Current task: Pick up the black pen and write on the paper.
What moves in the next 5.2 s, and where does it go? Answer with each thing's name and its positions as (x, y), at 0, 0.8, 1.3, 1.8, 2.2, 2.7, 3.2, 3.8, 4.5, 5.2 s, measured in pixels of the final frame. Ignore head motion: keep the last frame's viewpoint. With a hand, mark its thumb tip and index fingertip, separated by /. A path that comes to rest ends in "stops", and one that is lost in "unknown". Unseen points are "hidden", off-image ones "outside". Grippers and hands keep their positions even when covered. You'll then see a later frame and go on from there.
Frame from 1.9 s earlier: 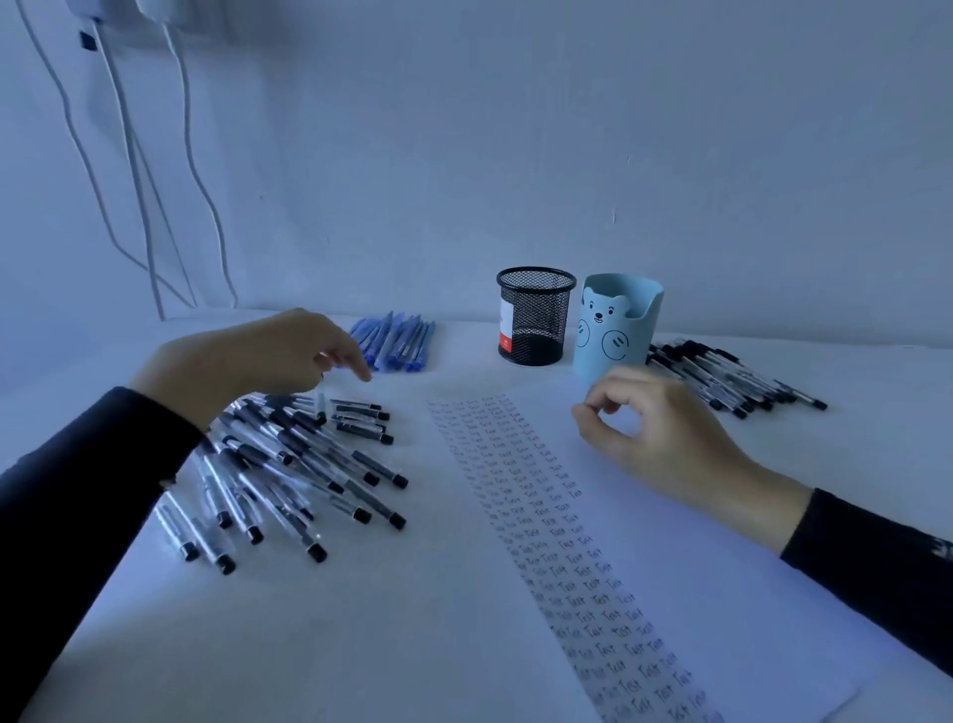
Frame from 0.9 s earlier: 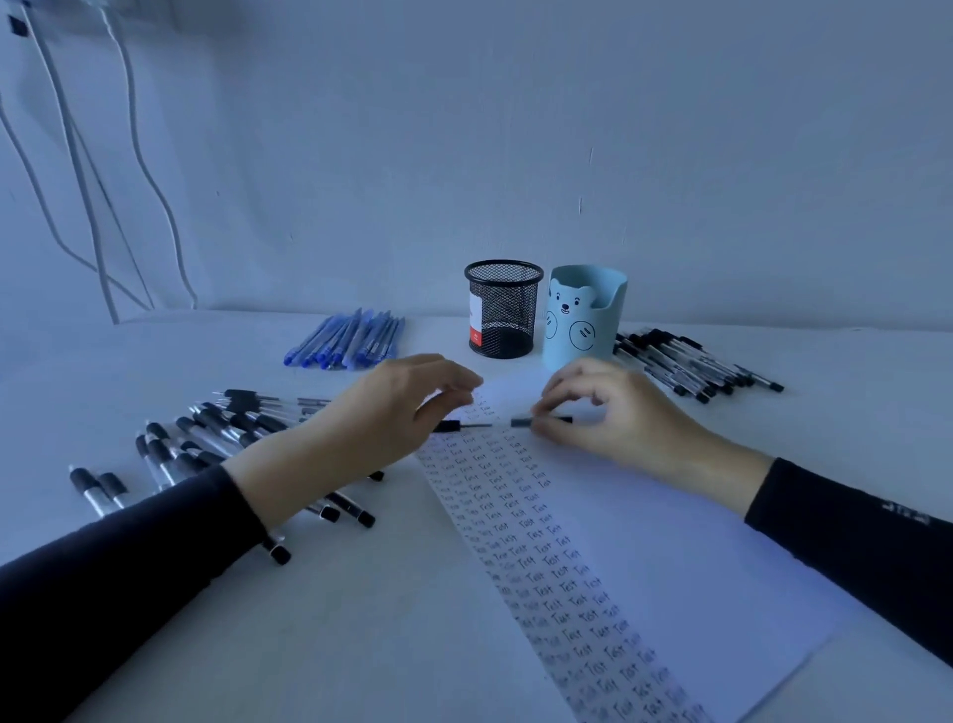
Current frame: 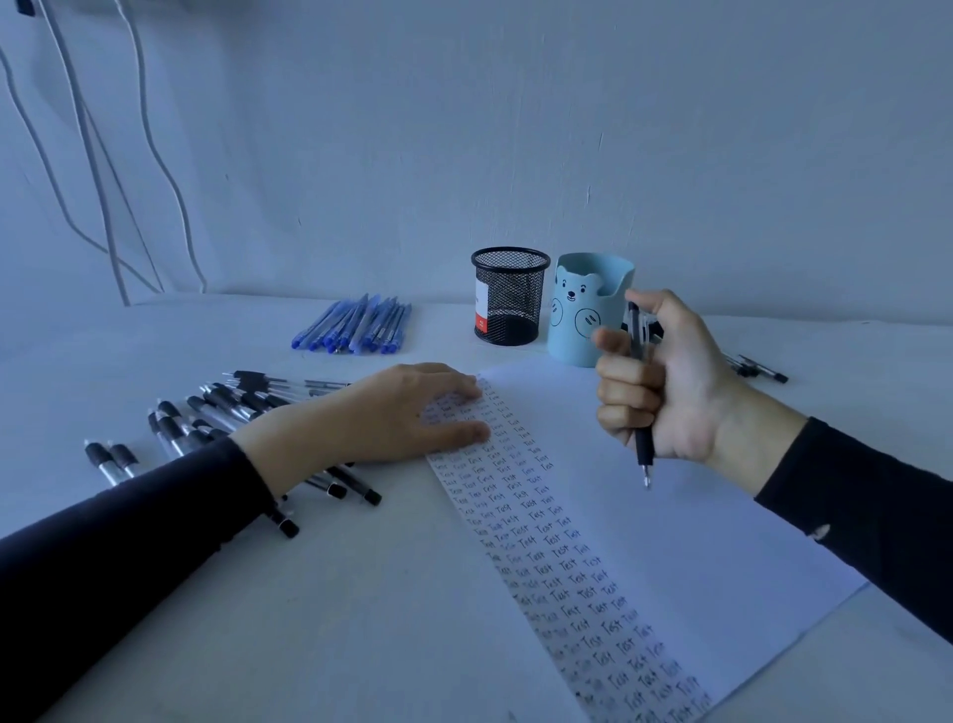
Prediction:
black-grip clear pen: (640, 388) (630, 387) (618, 387) (607, 390) (609, 389) (611, 387) (613, 386) (628, 368) (665, 291) (685, 352)
left hand: (489, 433)/(487, 393) (493, 430)/(485, 391) (491, 427)/(490, 388) (493, 428)/(490, 388) (492, 431)/(489, 390) (493, 430)/(489, 389) (492, 429)/(490, 389) (490, 429)/(489, 388) (484, 424)/(483, 388) (362, 380)/(370, 366)
right hand: (625, 294)/(603, 340) (558, 393)/(560, 398) (533, 409)/(577, 446) (532, 426)/(574, 450) (536, 427)/(578, 448) (541, 426)/(580, 448) (549, 423)/(583, 447) (606, 312)/(584, 366) (660, 279)/(645, 292) (685, 355)/(688, 362)

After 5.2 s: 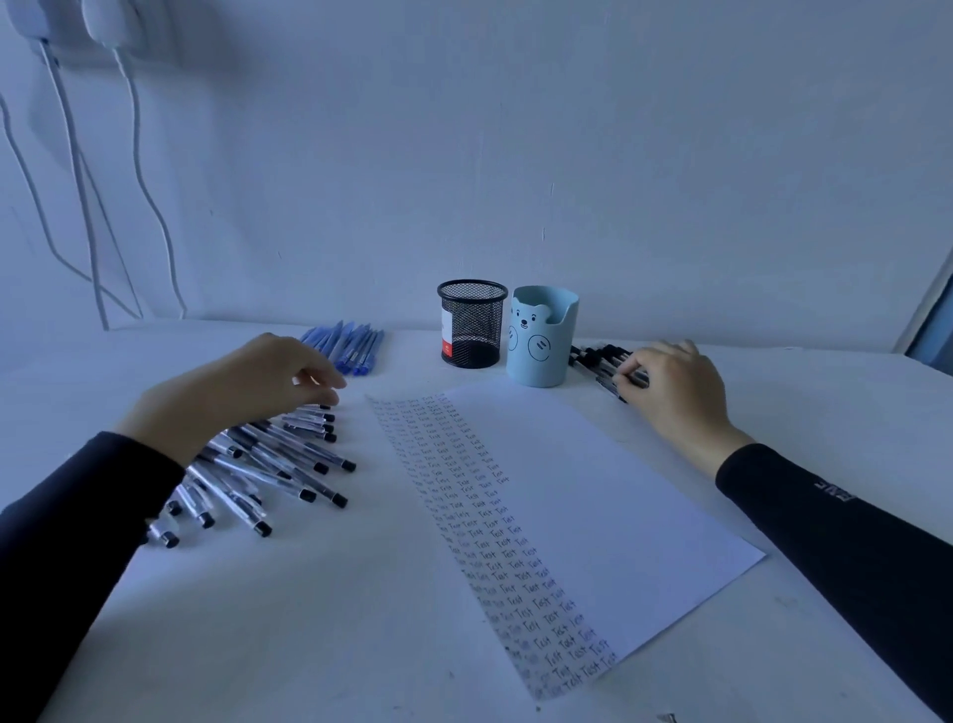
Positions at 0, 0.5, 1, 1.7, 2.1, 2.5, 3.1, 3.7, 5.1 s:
black-grip clear pen: hidden (296, 399) (466, 431) (576, 360) (606, 394) (555, 413) (564, 411) (555, 407) (558, 401)
left hand: (335, 399)/(342, 387) (319, 390)/(328, 393) (484, 431)/(499, 426) (450, 436)/(454, 402) (452, 458)/(459, 424) stops
right hand: (626, 377)/(628, 382) (599, 383)/(599, 388) (549, 388)/(549, 395) (579, 308)/(557, 312) (606, 313)/(567, 354) (546, 351)/(490, 396) (469, 433)/(500, 466) (485, 442)/(518, 473) (496, 445)/(525, 474)

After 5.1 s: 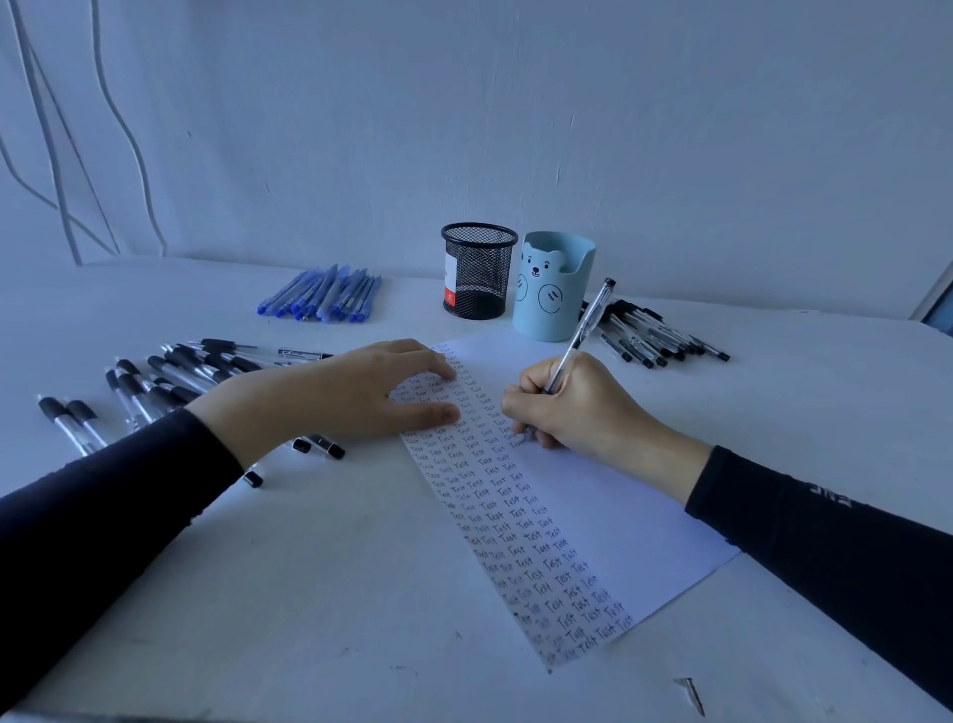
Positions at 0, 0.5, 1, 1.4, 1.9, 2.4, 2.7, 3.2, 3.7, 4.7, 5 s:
black-grip clear pen: (572, 355) (575, 344) (652, 260) (654, 311) hidden hidden hidden hidden hidden hidden hidden
black-grip clear pen: (264, 350) (264, 350) (264, 350) (264, 350) (271, 347) (278, 345) (386, 324) (476, 371) (613, 336) (604, 352) (571, 359)
left hand: (456, 413)/(463, 379) (457, 414)/(462, 378) (457, 415)/(463, 377) (455, 413)/(463, 378) (371, 351)/(384, 342) (318, 343)/(326, 352) (429, 336)/(428, 334) (408, 327)/(424, 317) (461, 428)/(473, 387) (462, 426)/(473, 381) (450, 435)/(466, 383)
right hand: (503, 399)/(533, 430) (555, 300)/(518, 324) (656, 255)/(661, 250) (653, 316)/(662, 320) (649, 314)/(655, 333) (548, 352)/(557, 370) (555, 350)/(560, 367) (490, 392)/(498, 384) (625, 249)/(562, 283) (502, 366)/(515, 389) (491, 400)/(533, 424)

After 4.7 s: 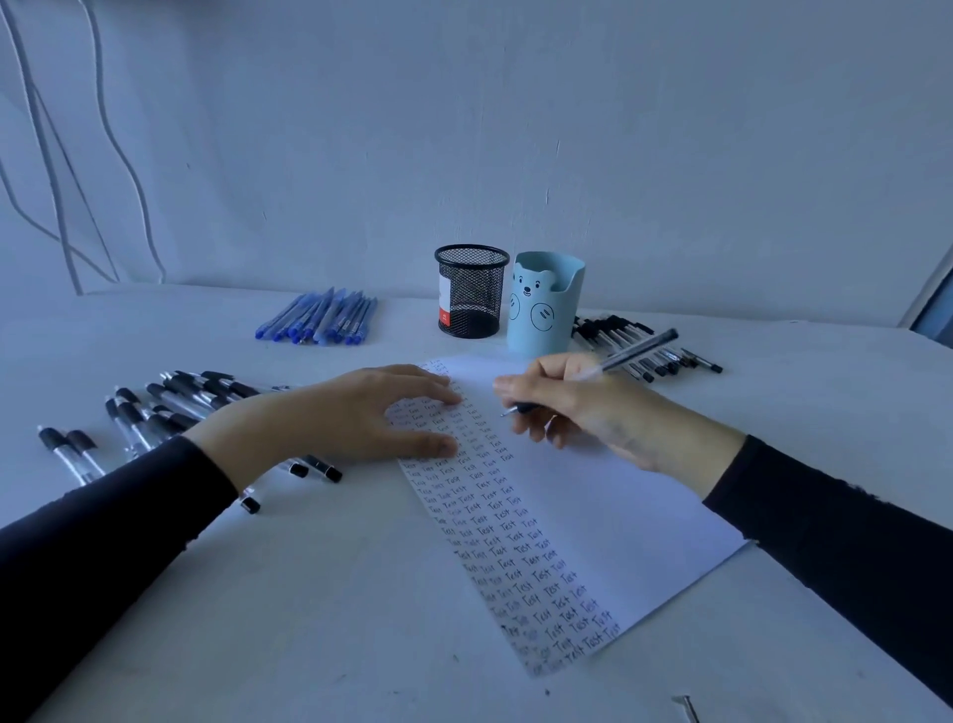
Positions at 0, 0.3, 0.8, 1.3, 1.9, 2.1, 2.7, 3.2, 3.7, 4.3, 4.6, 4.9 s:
black-grip clear pen: (593, 371) (561, 378) (561, 380) (557, 378) (559, 375) (563, 374) (577, 342) (673, 302) hidden hidden hidden hidden
left hand: (458, 446)/(469, 400) (446, 455)/(461, 403) (448, 453)/(462, 402) (446, 453)/(462, 402) (445, 453)/(461, 401) (446, 454)/(461, 402) (449, 453)/(461, 401) (447, 456)/(462, 404) (446, 452)/(462, 402) (399, 398)/(413, 383) (327, 385)/(334, 377) (313, 379)/(325, 377)
right hand: (495, 386)/(508, 408) (486, 418)/(527, 442) (485, 422)/(527, 442) (487, 426)/(531, 443) (492, 427)/(532, 442) (495, 419)/(531, 437) (565, 309)/(530, 313) (667, 300)/(662, 304) (636, 349)/(629, 363) (535, 371)/(512, 378) (523, 397)/(501, 409) (526, 393)/(505, 404)

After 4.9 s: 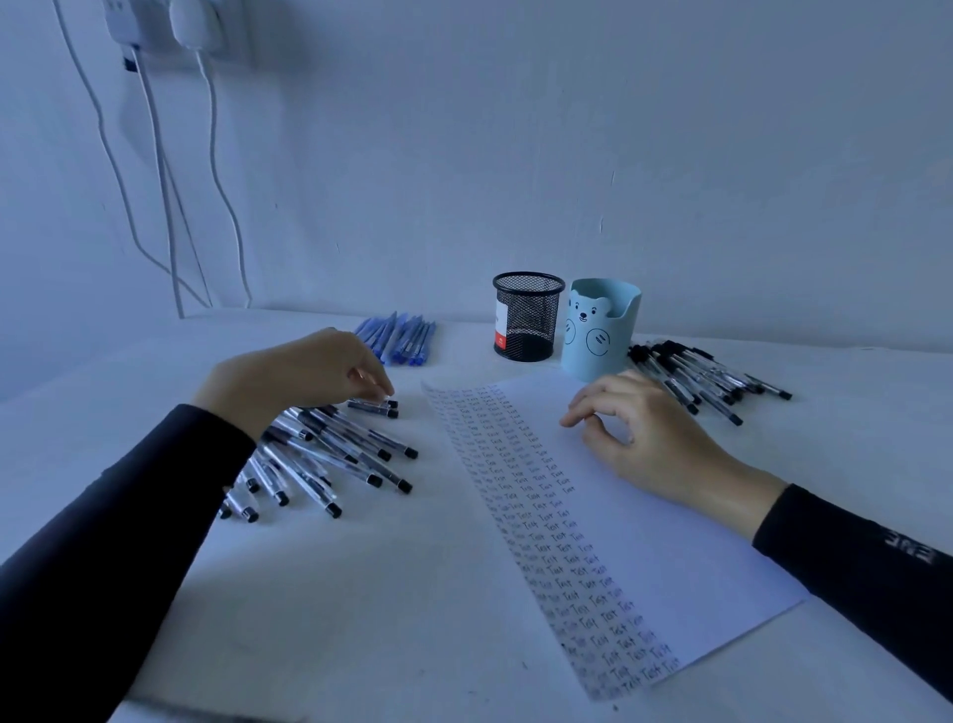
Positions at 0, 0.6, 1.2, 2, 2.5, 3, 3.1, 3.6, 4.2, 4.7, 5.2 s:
black-grip clear pen: (350, 401) (499, 426) (637, 374) (627, 406) (633, 410) (623, 411) (621, 412) (622, 409) (628, 408) (637, 402) (618, 383)
left hand: (383, 397)/(393, 396) (499, 413)/(532, 393) (510, 427)/(517, 403) (507, 465)/(512, 414) stops
right hand: (585, 416)/(563, 426) (585, 403)/(566, 402) (644, 311)/(618, 316) (608, 354)/(552, 405) (533, 444)/(565, 467) (545, 446)/(585, 479) (544, 450)/(583, 480) (549, 452)/(587, 480) (556, 449)/(594, 480) (560, 429)/(586, 471) (618, 345)/(586, 359)

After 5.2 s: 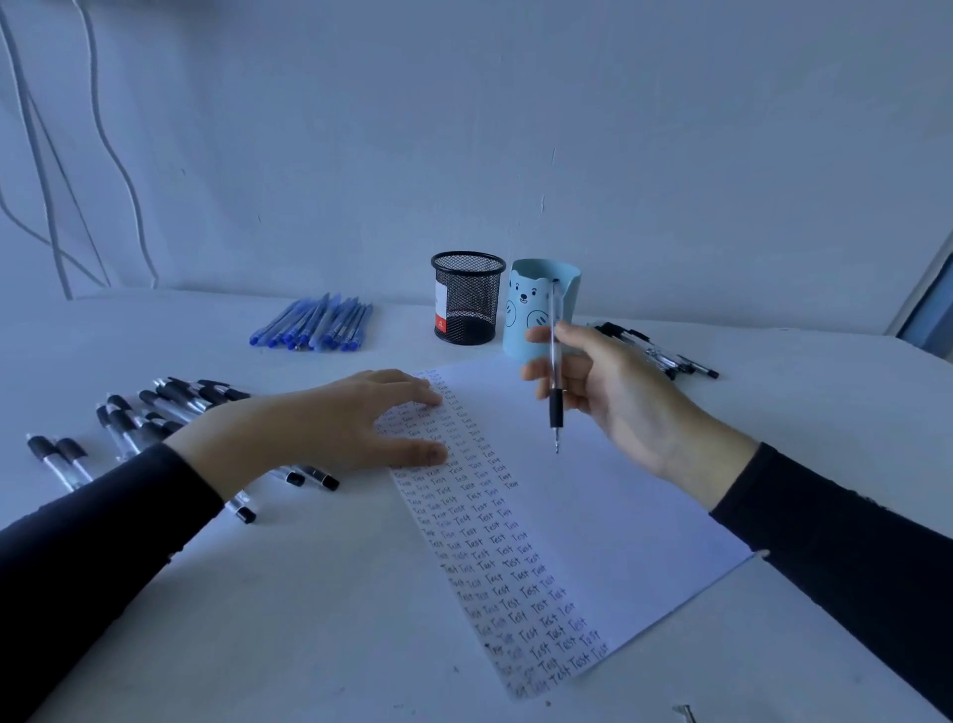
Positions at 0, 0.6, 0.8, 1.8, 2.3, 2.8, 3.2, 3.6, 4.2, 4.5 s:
black-grip clear pen: (555, 365) (668, 313) (645, 337) hidden hidden hidden hidden hidden hidden hidden
black-grip clear pen: hidden hidden hidden (276, 393) (447, 426) (501, 382) (612, 391) (604, 388) (578, 374) (585, 420)
left hand: (443, 453)/(449, 399) (444, 456)/(450, 400) (442, 453)/(450, 399) (307, 403)/(316, 398) (460, 411)/(489, 397) (391, 350)/(410, 343) (441, 460)/(455, 411) stops
right hand: (555, 326)/(523, 341) (663, 318)/(659, 308) (640, 340)/(629, 330) (530, 407)/(511, 409) (517, 396)/(501, 387) (546, 341)/(539, 355) (609, 293)/(545, 334) (570, 299)/(552, 325) (517, 397)/(540, 396) (486, 447)/(521, 464)

